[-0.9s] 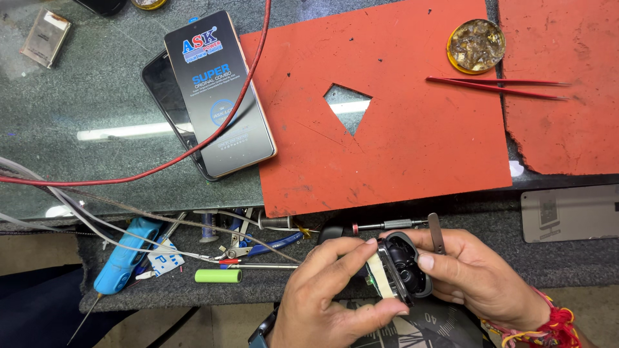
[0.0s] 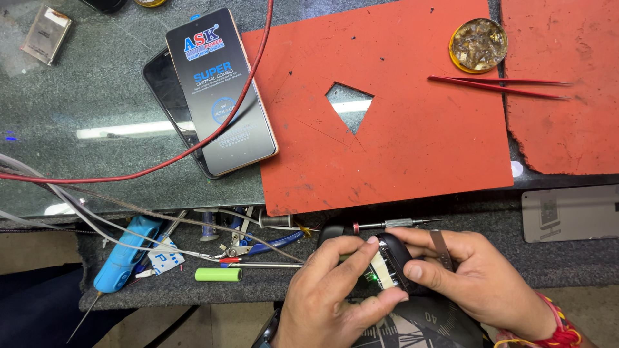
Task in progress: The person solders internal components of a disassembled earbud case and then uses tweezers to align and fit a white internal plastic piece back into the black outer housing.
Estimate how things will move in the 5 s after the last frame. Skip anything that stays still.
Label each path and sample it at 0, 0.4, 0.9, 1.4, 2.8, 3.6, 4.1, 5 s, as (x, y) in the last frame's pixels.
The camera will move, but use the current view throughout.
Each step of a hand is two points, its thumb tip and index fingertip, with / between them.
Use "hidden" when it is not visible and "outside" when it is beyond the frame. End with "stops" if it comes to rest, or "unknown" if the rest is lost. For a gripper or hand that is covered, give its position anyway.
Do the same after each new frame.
earbud case inner assembly with black lid: (391, 264) (395, 265) (391, 259) (392, 267) (410, 249) (394, 252) (418, 244) (437, 257)
black earbud case outer housing: (333, 233) (333, 233) (333, 233) (333, 233) (346, 255) (364, 256) (355, 259) (363, 263)
flat metal pry tool: (441, 249) (444, 234) (438, 248) (433, 250) (456, 226) (437, 247) (458, 224) (451, 223)
left hand: (401, 299)/(376, 243) (403, 308)/(378, 244) (398, 293)/(377, 239) (386, 303)/(376, 260) (368, 283)/(339, 226) (388, 286)/(362, 228) (347, 263)/(350, 220) (355, 266)/(361, 225)
right hand: (410, 268)/(388, 234) (422, 253)/(390, 235) (404, 268)/(388, 231) (405, 284)/(384, 244) (424, 261)/(412, 220) (398, 273)/(390, 229) (435, 242)/(408, 227) (452, 241)/(406, 241)

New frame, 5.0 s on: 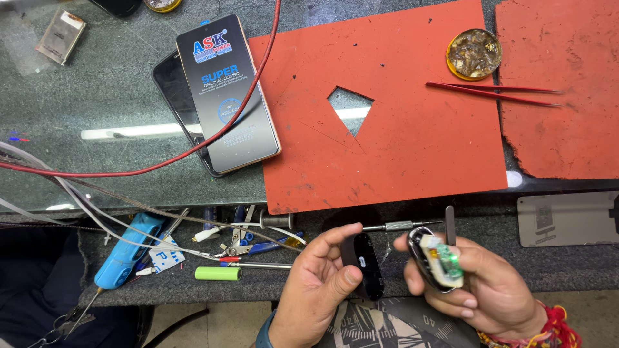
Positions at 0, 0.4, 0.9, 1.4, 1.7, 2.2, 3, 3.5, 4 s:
earbud case inner assembly with black lid: (435, 260) (424, 255) (392, 298) (383, 307) (389, 310) (421, 252) (400, 256) (399, 256) (404, 264)
black earbud case outer housing: (363, 265) (359, 273) (360, 293) (360, 295) (364, 297) (363, 269) (368, 259) (376, 262) (392, 275)
flat metal pry tool: (450, 227) (467, 235) (456, 326) (449, 340) (461, 345) (480, 235) (467, 262) (450, 265) (437, 240)
left hand: (355, 267)/(361, 228) (335, 246)/(377, 245) (361, 258)/(383, 270) (364, 257)/(387, 276) (366, 259)/(391, 275) (351, 262)/(361, 234) (369, 268)/(368, 233) (388, 284)/(374, 231) (427, 320)/(381, 226)
right hand: (450, 245)/(405, 245) (450, 255)/(418, 227) (416, 315)/(404, 278) (405, 319)/(401, 294) (412, 315)/(411, 303) (445, 264)/(432, 235) (413, 280)/(420, 243) (410, 278)/(411, 245) (419, 255)/(384, 250)

